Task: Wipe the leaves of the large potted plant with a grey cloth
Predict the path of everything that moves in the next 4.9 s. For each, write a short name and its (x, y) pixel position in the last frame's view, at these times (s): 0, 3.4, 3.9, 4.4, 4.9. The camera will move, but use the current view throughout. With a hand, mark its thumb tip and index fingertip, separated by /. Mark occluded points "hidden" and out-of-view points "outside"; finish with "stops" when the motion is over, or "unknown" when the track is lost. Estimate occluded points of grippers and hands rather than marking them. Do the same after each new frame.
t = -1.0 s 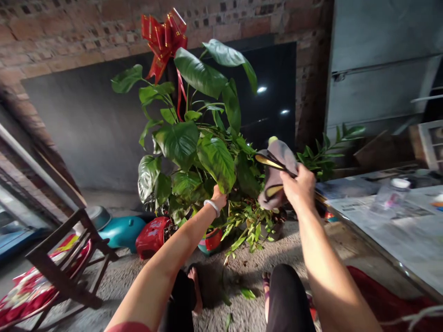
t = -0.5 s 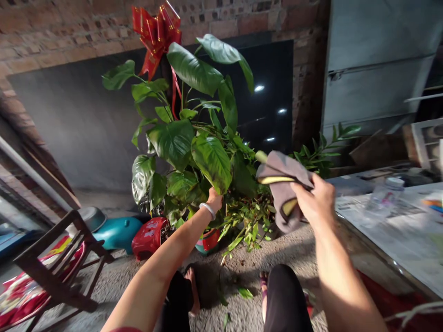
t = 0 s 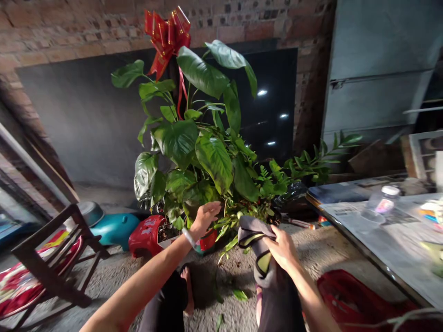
grey cloth with yellow lining: hidden (214, 221) (207, 205) (200, 189) (205, 192)
left hand: (223, 206)/(220, 203) (201, 189)/(198, 196) unknown

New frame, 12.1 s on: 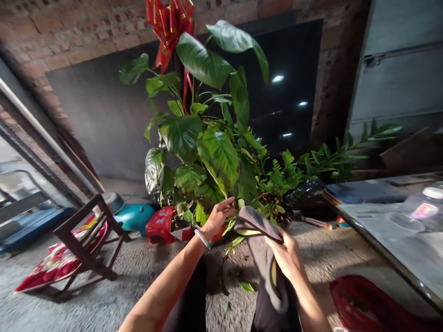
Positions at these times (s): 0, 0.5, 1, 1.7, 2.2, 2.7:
grey cloth with yellow lining: (264, 249) (311, 192) (268, 227) (255, 159) (262, 161) (253, 240)
left hand: (237, 210)/(236, 203) (230, 192)/(224, 175) (216, 209)/(211, 188) (222, 212)/(217, 195) unknown
right hand: (264, 234)/(261, 230) (315, 195)/(322, 190) (269, 209)/(266, 200) (259, 173)/(258, 166) (262, 172)/(266, 161) (254, 229)/(255, 227)

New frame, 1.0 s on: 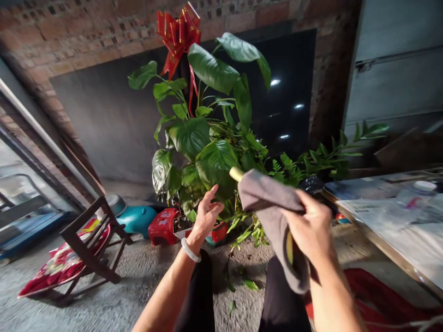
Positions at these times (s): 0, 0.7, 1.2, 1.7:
grey cloth with yellow lining: (276, 217) (259, 157) (267, 158) (260, 232)
right hand: (276, 201)/(273, 192) (264, 169)/(263, 163) (267, 168)/(270, 158) (261, 221)/(262, 220)

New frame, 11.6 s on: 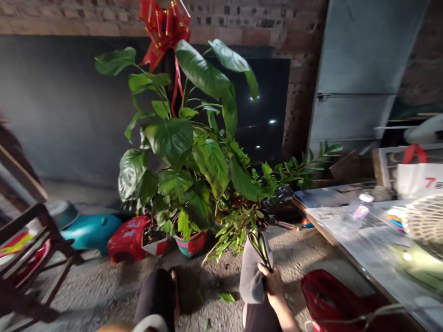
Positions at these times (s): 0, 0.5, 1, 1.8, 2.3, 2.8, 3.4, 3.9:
grey cloth with yellow lining: (255, 266) (260, 267) (276, 246) (248, 201) (245, 190) (215, 214) (188, 207) (224, 192)
right hand: (257, 261)/(262, 269) (260, 259)/(265, 265) (274, 232)/(275, 236) (253, 194)/(248, 189) (253, 192)/(248, 184) (221, 214)/(221, 205) (198, 210)/(194, 199) (232, 190)/(231, 182)

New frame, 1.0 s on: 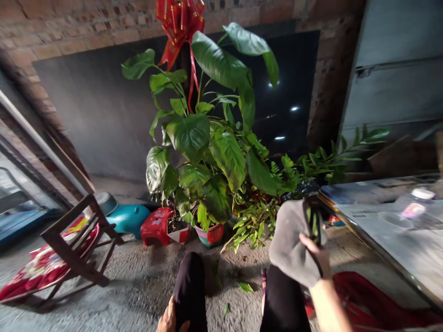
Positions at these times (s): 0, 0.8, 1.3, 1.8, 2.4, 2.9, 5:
grey cloth with yellow lining: (298, 240) (266, 193) (262, 182) (232, 205) (205, 199) (241, 184) (176, 223)
left hand: (189, 321)/(184, 292) (195, 287)/(184, 261) (191, 287)/(178, 263) (189, 287)/(175, 265) (191, 259)/(191, 249) (217, 258)/(224, 252) (165, 194)/(163, 195)
right hand: (295, 226)/(296, 229) (271, 186)/(266, 181) (271, 184)/(266, 176) (238, 205)/(237, 197) (215, 201)/(211, 190) (249, 182)/(248, 173) (181, 203)/(165, 202)

